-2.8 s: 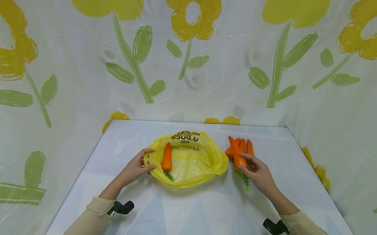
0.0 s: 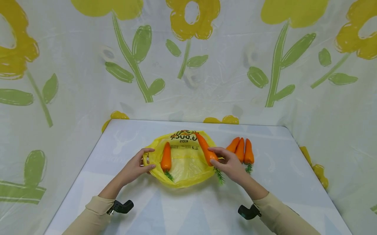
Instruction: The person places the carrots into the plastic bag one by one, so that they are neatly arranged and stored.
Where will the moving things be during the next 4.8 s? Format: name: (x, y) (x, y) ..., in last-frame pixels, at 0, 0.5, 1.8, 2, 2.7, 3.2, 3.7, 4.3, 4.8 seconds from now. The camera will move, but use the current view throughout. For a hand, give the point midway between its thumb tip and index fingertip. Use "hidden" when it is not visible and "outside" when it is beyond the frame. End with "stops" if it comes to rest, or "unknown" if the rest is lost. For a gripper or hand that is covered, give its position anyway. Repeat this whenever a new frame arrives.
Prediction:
orange toy carrot: (208, 152) (203, 151) (193, 151) (192, 149) (188, 149) (186, 149) (183, 149) (181, 148) (179, 153)
right hand: (208, 156) (202, 155) (192, 153) (191, 151) (186, 149) (183, 149) (181, 149) (179, 149) (176, 154)

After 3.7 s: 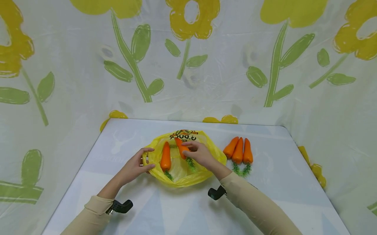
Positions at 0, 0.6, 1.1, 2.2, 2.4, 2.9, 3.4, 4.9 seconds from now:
orange toy carrot: (183, 149) (180, 148) (178, 153) (175, 157) stops
right hand: (180, 149) (178, 149) (175, 154) (171, 161) (171, 161) (171, 160) (172, 160) (185, 157)

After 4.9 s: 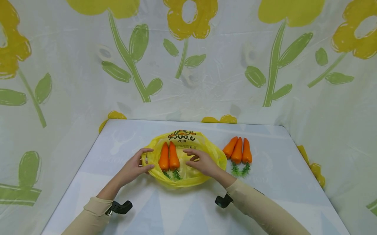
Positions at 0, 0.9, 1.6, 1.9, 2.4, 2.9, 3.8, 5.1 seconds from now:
right hand: (183, 157) (192, 154) (199, 151) (204, 149) (210, 149) (216, 149) (227, 152) (245, 151)

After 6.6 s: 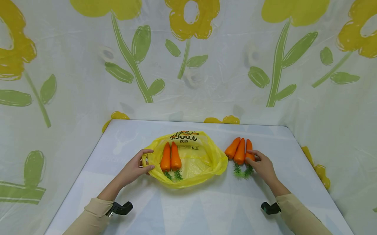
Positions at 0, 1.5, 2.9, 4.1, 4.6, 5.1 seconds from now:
orange toy carrot: (250, 153) (256, 161) (254, 159) (246, 157) (243, 156) (238, 156)
right hand: (246, 155) (254, 165) (254, 161) (245, 159) (242, 160) (239, 159)

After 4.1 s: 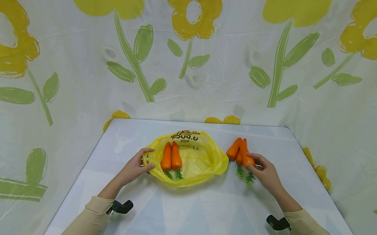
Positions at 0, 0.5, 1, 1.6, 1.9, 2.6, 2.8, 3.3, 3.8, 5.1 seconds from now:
orange toy carrot: (247, 157) (244, 156) (239, 155) (233, 155) (231, 155) (225, 155) (222, 155) (214, 155) (207, 153) (195, 148)
right hand: (246, 159) (243, 160) (240, 159) (235, 160) (233, 160) (227, 160) (224, 160) (215, 159) (207, 156) (192, 149)

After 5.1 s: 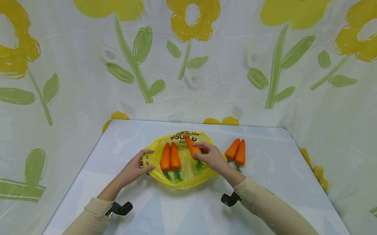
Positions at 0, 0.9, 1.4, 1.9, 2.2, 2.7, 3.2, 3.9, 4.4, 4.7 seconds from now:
orange toy carrot: (194, 149) (189, 149) (185, 151) (184, 153) (183, 155) stops
right hand: (191, 150) (185, 150) (182, 153) (180, 157) (179, 159) (179, 162) (179, 160) (182, 160) (185, 159) (188, 158)

